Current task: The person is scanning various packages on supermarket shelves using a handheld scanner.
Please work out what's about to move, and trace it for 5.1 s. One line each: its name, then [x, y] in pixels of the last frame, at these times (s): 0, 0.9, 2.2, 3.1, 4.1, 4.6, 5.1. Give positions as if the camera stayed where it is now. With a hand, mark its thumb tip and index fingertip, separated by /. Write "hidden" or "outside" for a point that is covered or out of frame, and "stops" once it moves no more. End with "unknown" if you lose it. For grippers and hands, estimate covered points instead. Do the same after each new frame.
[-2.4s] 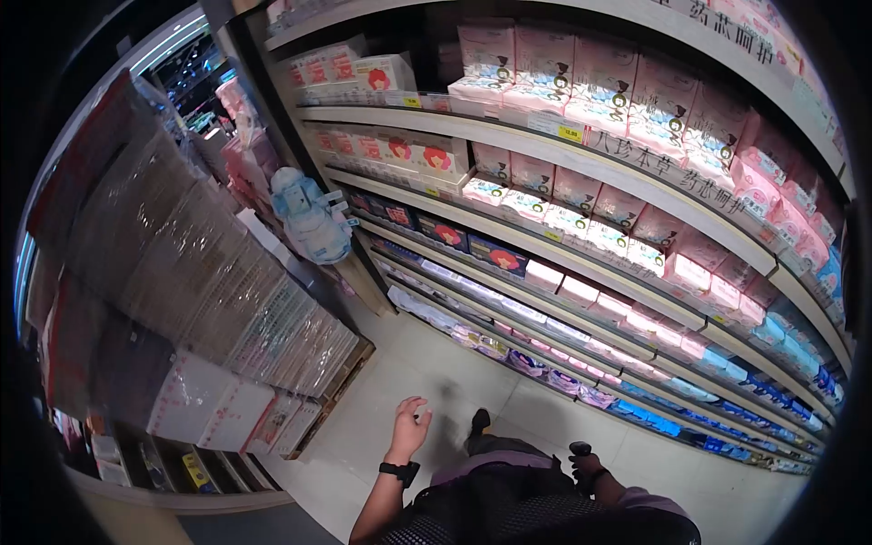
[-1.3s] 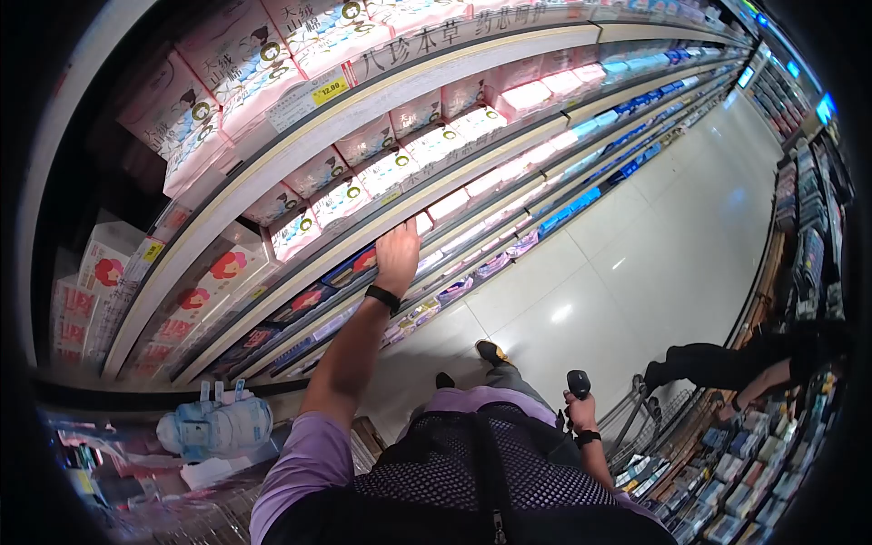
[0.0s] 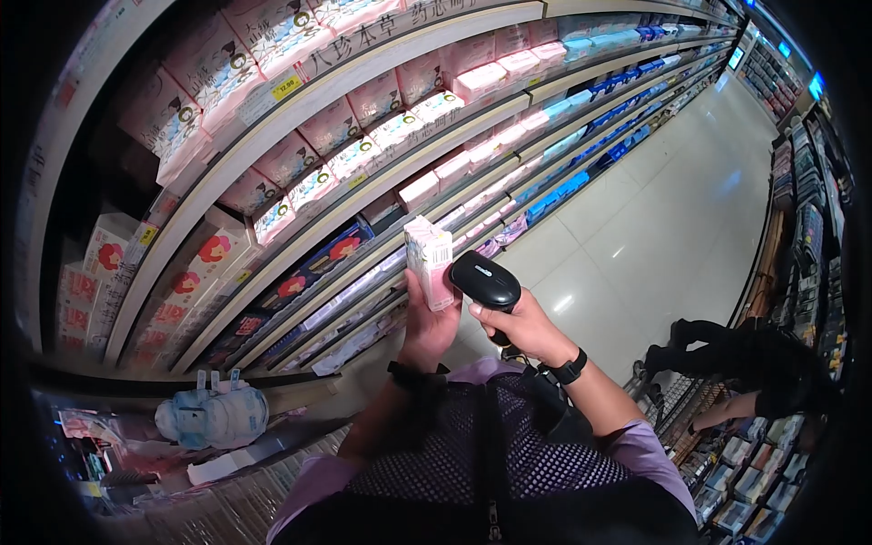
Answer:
black handheld barcode scanner: [485, 282] [579, 303] [599, 285] [602, 279] [566, 291] stops
small pink pad pack: [431, 262] [395, 217] [420, 189] [393, 220] stops
left hand: [404, 267]/[436, 249] [401, 224]/[387, 199] [423, 196]/[418, 178] [357, 251]/[335, 235] [342, 253]/[332, 243] [347, 252]/[335, 237] [350, 249]/[335, 237]
right hand: [472, 308]/[477, 308] [565, 314]/[566, 320] [588, 292]/[588, 298] [590, 288]/[589, 293] [553, 301]/[553, 306] stops

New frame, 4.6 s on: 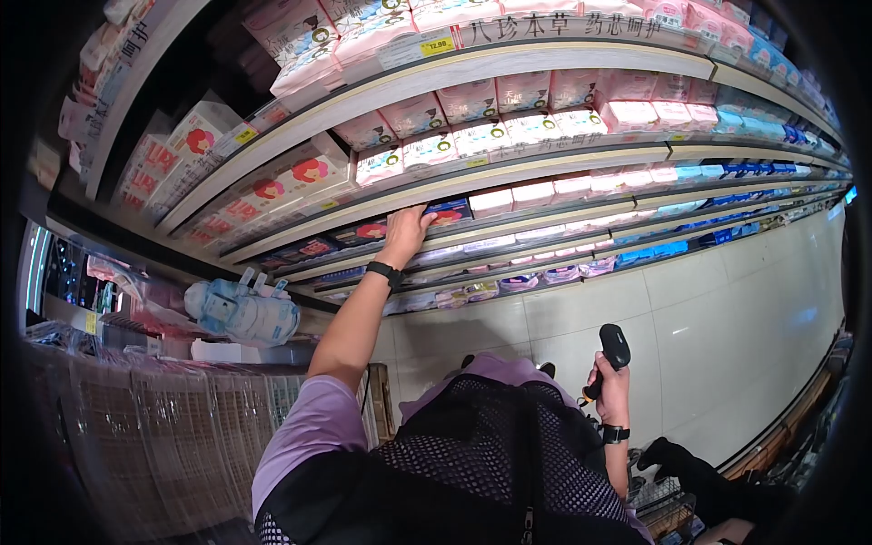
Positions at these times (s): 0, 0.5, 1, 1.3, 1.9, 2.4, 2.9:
black handheld barcode scanner: [613, 347] [616, 346] [623, 346] [641, 353] [639, 342] [599, 328] [585, 373]
small pink pad pack: [490, 203] [490, 203] [502, 190] [482, 188] [498, 210] stops
left hand: [435, 212]/[429, 194] [439, 210]/[430, 194] [521, 207]/[523, 187] [521, 205]/[525, 184] [485, 349]/[480, 334] [421, 390]/[415, 380] [454, 339]/[455, 329]
right hand: [598, 351]/[596, 354] [600, 350]/[598, 354] [608, 349]/[606, 353] [627, 355]/[624, 361] [626, 350]/[628, 354] [586, 340]/[590, 345] [572, 380]/[584, 377]

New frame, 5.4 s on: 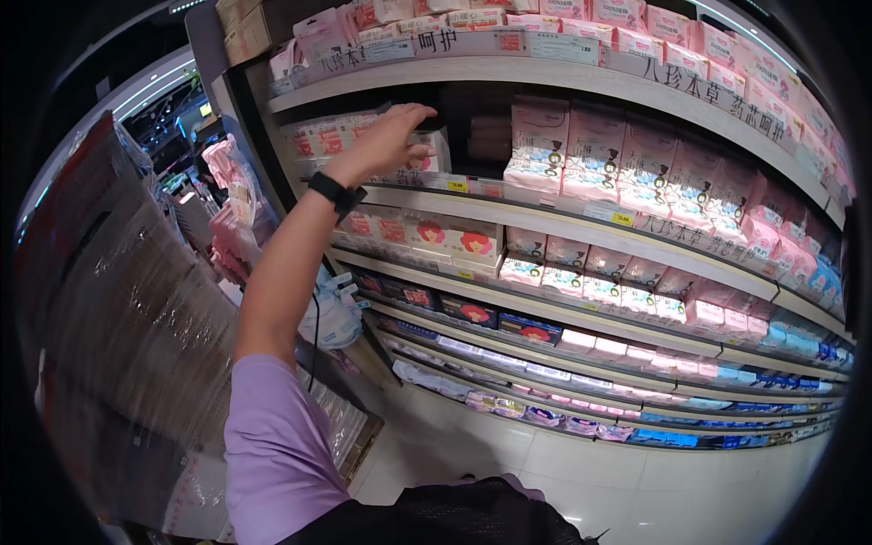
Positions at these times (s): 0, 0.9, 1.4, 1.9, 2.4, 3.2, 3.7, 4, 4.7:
black handheld barcode scanner: hidden [631, 505] [644, 428] [640, 420] [651, 447] [626, 485] [620, 481] stops
white pad pack with red flower design: [424, 153] [487, 252] [570, 351] [588, 356] [545, 319] [435, 139] [425, 148] stops
left hand: [426, 143]/[433, 106] [448, 244]/[456, 208] [539, 332]/[569, 327] [555, 340]/[585, 327] [509, 319]/[506, 276] [432, 141]/[435, 117] [427, 146]/[428, 130] [425, 148]/[425, 130] [423, 143]/[420, 127]
right hand: [568, 544]/[569, 544] [615, 511]/[618, 512] [620, 455]/[632, 429] [617, 443]/[626, 421] [628, 466]/[632, 454] [610, 488]/[610, 490] [604, 485]/[603, 487] stops

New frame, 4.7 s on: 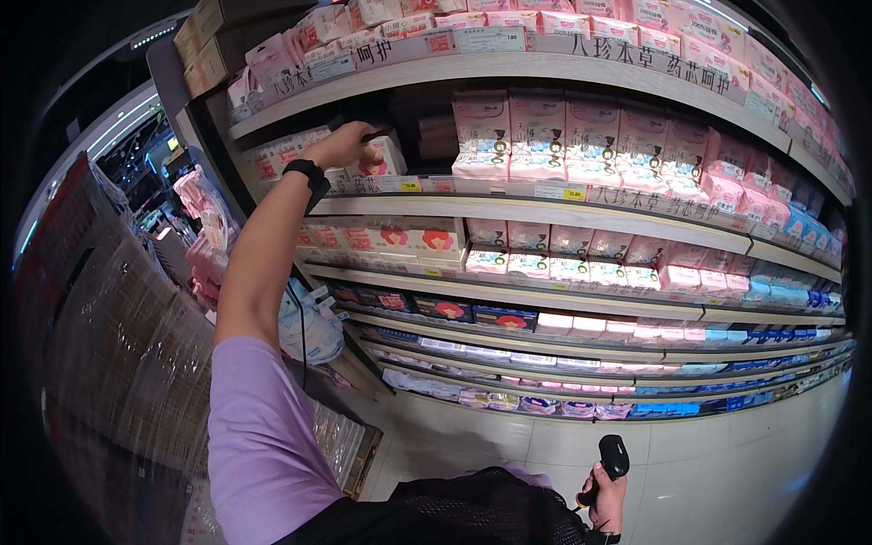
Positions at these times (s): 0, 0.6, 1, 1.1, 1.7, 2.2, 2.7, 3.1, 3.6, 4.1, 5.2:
black handheld barcode scanner: [613, 458] [611, 458] [610, 459] [610, 460] [609, 460] [611, 455] [645, 460] [686, 479] [707, 486] [755, 456] [793, 416]
white pad pack with red flower design: [379, 157] [377, 158] [378, 158] [378, 159] [382, 158] [425, 148] [425, 148] [425, 148] hidden hidden hidden
dark blue pad pack: hidden hidden hidden hidden hidden hidden [742, 322] [742, 322] [742, 322] [742, 322] [765, 351]
left hand: [378, 150]/[375, 136] [378, 154]/[374, 139] [376, 152]/[375, 134] [377, 152]/[376, 136] [381, 151]/[382, 136] [399, 138]/[413, 117] [549, 413]/[553, 411] [608, 436]/[615, 434] [667, 418]/[666, 418] [744, 326]/[741, 313] [764, 359]/[764, 341]
right hand: [596, 463]/[596, 466] [594, 464]/[594, 468] [593, 465]/[593, 468] [593, 466]/[594, 469] [593, 465]/[592, 470] [597, 462]/[596, 468] [631, 461]/[628, 470] [676, 480]/[672, 485] [703, 483]/[701, 489] [748, 454]/[746, 460] [788, 421]/[787, 425]

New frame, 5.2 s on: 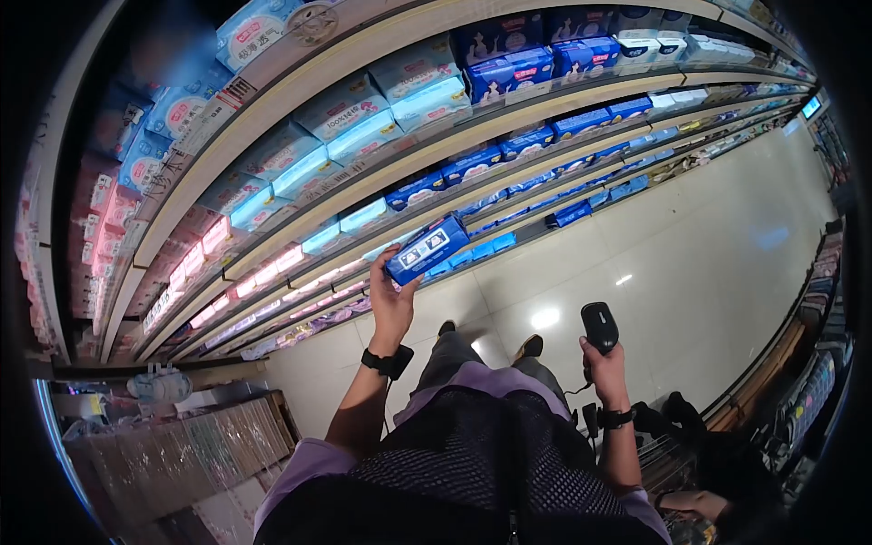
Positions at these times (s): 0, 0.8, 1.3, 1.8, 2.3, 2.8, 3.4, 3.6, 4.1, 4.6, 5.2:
black handheld barcode scanner: [599, 328] [568, 266] [579, 278] [610, 296] [610, 301] [602, 302] [612, 298] [607, 293] [662, 311] [698, 301] [756, 261]
dark blue pad pack: [426, 251] [477, 256] [433, 247] [401, 201] [416, 194] [415, 195] [424, 190] [424, 190] [424, 190] [424, 190] hidden
left hand: [419, 271]/[394, 248] [467, 283]/[473, 248] [423, 276]/[408, 242] [389, 213]/[374, 189] [389, 188]/[386, 177] [387, 187]/[386, 178] [400, 182]/[396, 173] [387, 184]/[385, 174] [482, 276]/[481, 272] [558, 238]/[560, 231] [702, 120]/[705, 109]
right hand: [580, 342]/[584, 346] [555, 300]/[548, 288] [565, 304]/[566, 306] [594, 311]/[594, 314] [594, 313]/[594, 316] [587, 313]/[587, 317] [597, 310]/[597, 314] [595, 303]/[596, 310] [651, 319]/[650, 325] [688, 304]/[688, 311] [747, 256]/[746, 262]

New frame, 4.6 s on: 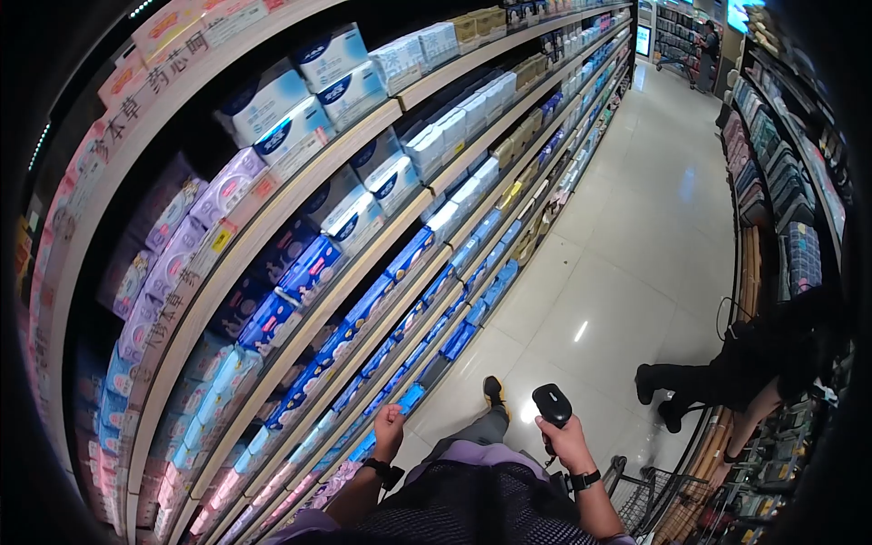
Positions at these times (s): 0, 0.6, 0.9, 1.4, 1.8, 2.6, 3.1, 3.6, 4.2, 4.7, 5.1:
black handheld barcode scanner: [552, 406] [620, 306] [604, 262] [603, 204] [588, 164] [561, 149] [580, 152] [585, 158] [584, 157] [603, 150] [624, 145]
pale blue and white pad pack: [426, 153] [426, 153] [426, 153] [430, 151] [484, 178] [470, 173] [445, 126] [437, 139] [439, 132] stops
left hand: [402, 409]/[401, 402] [467, 225]/[464, 212] [435, 135]/[421, 112] [446, 136]/[436, 114] [503, 151]/[459, 141] [482, 156]/[452, 142] [455, 117]/[440, 100] [446, 135]/[431, 120] [466, 128]/[448, 102] [503, 106]/[493, 79] [521, 95]/[512, 72]
right hand: [538, 417]/[543, 422] [605, 313]/[607, 318] [591, 273]/[597, 278] [598, 215]/[603, 217] [593, 175]/[589, 176] [577, 161]/[555, 157] [592, 163]/[578, 163] [594, 169]/[583, 168] [591, 165]/[581, 165] [608, 157]/[602, 160] [627, 151]/[624, 154]

